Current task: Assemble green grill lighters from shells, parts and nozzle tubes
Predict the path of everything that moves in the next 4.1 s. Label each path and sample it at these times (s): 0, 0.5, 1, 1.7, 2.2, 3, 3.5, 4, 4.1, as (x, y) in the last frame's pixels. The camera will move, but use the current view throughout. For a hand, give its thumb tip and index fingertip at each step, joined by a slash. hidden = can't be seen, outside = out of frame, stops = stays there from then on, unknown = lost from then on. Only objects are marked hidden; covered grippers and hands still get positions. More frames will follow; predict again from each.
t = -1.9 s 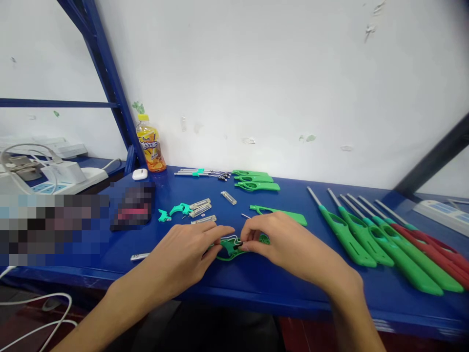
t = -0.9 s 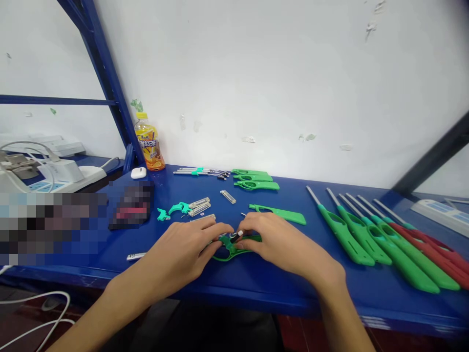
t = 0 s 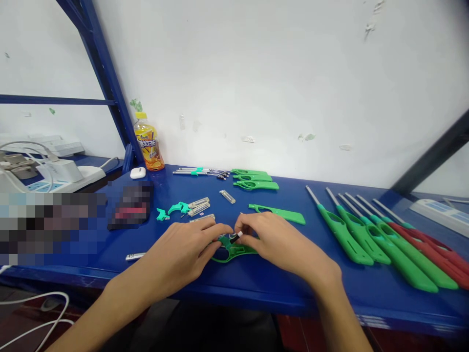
left hand: (216, 240)/(231, 235) (217, 239)/(231, 235) (216, 241)/(230, 235) (216, 241)/(232, 238) (213, 240)/(225, 245) (222, 247)/(227, 251) (225, 256)/(230, 253) (219, 256)/(229, 252) (218, 255)/(230, 252)
right hand: (241, 237)/(241, 243) (233, 245)/(238, 247) (245, 231)/(236, 240) (244, 247)/(245, 253) (245, 251)/(245, 258) (244, 254)/(245, 259) (245, 251)/(249, 263) (241, 256)/(249, 261) (241, 257)/(249, 261)

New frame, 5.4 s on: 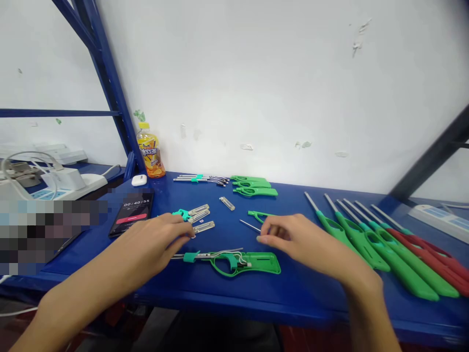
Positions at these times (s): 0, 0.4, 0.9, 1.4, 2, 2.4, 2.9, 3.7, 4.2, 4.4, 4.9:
clear fuel tank: (204, 227) (204, 227) (201, 222) (227, 230) (232, 226) (231, 227) (229, 223) (227, 224) (229, 227) stops
left hand: (185, 235)/(192, 240) (189, 225)/(192, 225) (192, 224)/(194, 222) (204, 224)/(217, 208) (190, 233)/(190, 244) (194, 227)/(199, 232) (210, 213)/(207, 217) (216, 215)/(215, 228) (223, 224)/(217, 237) (223, 225)/(216, 238) (219, 223)/(214, 241)
right hand: (258, 238)/(263, 246) (259, 230)/(261, 240) (245, 227)/(240, 229) (227, 236)/(225, 239) (235, 229)/(235, 233) (234, 230)/(234, 235) (232, 227)/(224, 226) (232, 227)/(226, 224) stops

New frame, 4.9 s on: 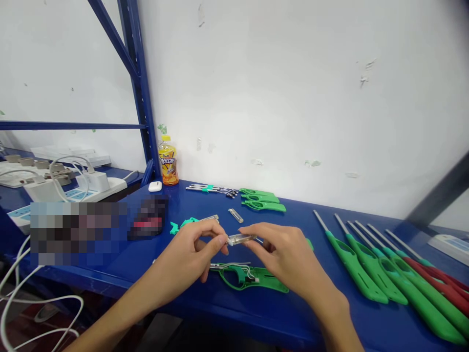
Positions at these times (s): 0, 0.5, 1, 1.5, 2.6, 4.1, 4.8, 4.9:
clear fuel tank: (240, 239) (242, 233) (242, 233) (241, 234) (235, 234) (266, 232) (256, 242) (256, 242)
left hand: (232, 234)/(225, 251) (227, 226)/(222, 241) (229, 227)/(221, 244) (230, 228)/(222, 244) (231, 229)/(223, 248) (224, 253)/(228, 261) (229, 266)/(236, 271) (230, 265)/(235, 271)
right hand: (245, 240)/(237, 234) (246, 237)/(236, 233) (244, 238)/(236, 234) (245, 238)/(234, 235) (250, 239)/(236, 239) (264, 242)/(265, 246) (257, 261)/(256, 260) (257, 262)/(256, 261)

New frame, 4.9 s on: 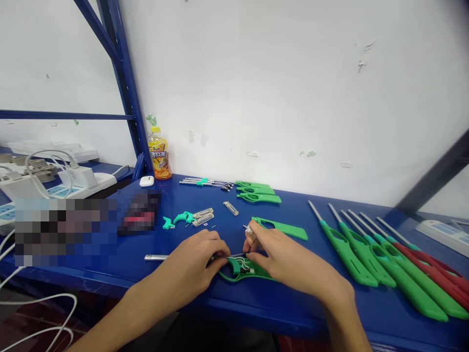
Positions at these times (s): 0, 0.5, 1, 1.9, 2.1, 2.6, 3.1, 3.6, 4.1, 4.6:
clear fuel tank: (251, 234) (249, 234) (250, 231) (249, 240) (248, 240) (249, 242) (249, 242) (251, 245) stops
left hand: (224, 258)/(230, 263) (223, 258)/(228, 262) (226, 259)/(235, 252) (231, 240)/(238, 245) (231, 241)/(237, 247) (231, 243)/(238, 248) (232, 242)/(239, 248) (231, 246)/(238, 251) (232, 247)/(240, 254) (230, 243)/(240, 247)
right hand: (252, 253)/(250, 253) (249, 253)/(249, 254) (248, 246)/(252, 249) (243, 244)/(241, 254) (244, 244)/(240, 252) (244, 245)/(241, 254) (245, 245)/(241, 253) (246, 249)/(240, 256) (247, 250)/(256, 268) (246, 251)/(244, 267)

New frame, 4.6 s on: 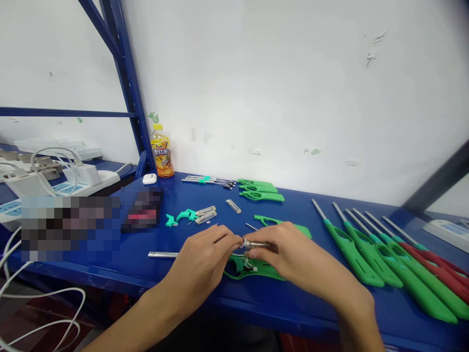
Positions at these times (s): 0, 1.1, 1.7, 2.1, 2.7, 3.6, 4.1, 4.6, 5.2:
clear fuel tank: (256, 244) (256, 243) (263, 252) (264, 258) (262, 265) (264, 267) (252, 263) stops
left hand: (233, 241)/(242, 245) (233, 240)/(240, 244) (228, 258)/(239, 261) (227, 255)/(237, 260) (230, 255)/(244, 262) (224, 255)/(242, 264) (213, 250)/(228, 260) (213, 251)/(229, 263) (209, 255)/(237, 259)
right hand: (249, 249)/(247, 265) (251, 246)/(244, 250) (258, 255)/(255, 255) (260, 261)/(261, 264) (266, 267)/(261, 271) (269, 273)/(256, 269) (264, 267)/(259, 266) (268, 266)/(258, 272) (272, 265)/(257, 273)

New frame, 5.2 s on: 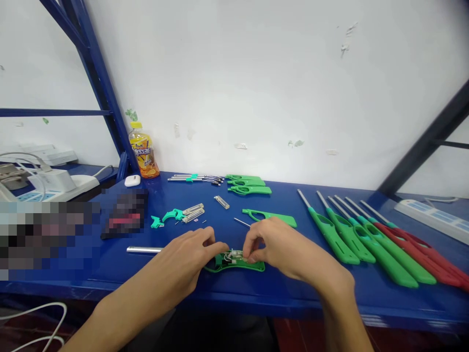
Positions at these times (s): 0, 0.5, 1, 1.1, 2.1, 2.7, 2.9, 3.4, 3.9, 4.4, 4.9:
green lighter shell half: (271, 217) (271, 217) (271, 217) (271, 217) (271, 229) (271, 229) (270, 229) (271, 229) (264, 225) stops
left hand: (197, 254)/(226, 254) (215, 267)/(231, 260) (217, 267)/(229, 260) (216, 262)/(227, 259) (190, 254)/(196, 258) (189, 255)/(192, 258) (190, 255)/(196, 256) (189, 257)/(191, 261) (191, 255)/(193, 260) (188, 252)/(197, 259) (177, 258)/(188, 261)
right hand: (259, 256)/(245, 266) (260, 258)/(246, 267) (281, 223)/(274, 214) (282, 223)/(274, 214) (281, 237)/(279, 228) (280, 237)/(279, 228) (281, 237)/(279, 229) (282, 236)/(279, 229) (244, 231)/(245, 229) (204, 256)/(201, 257) (204, 266)/(199, 262)

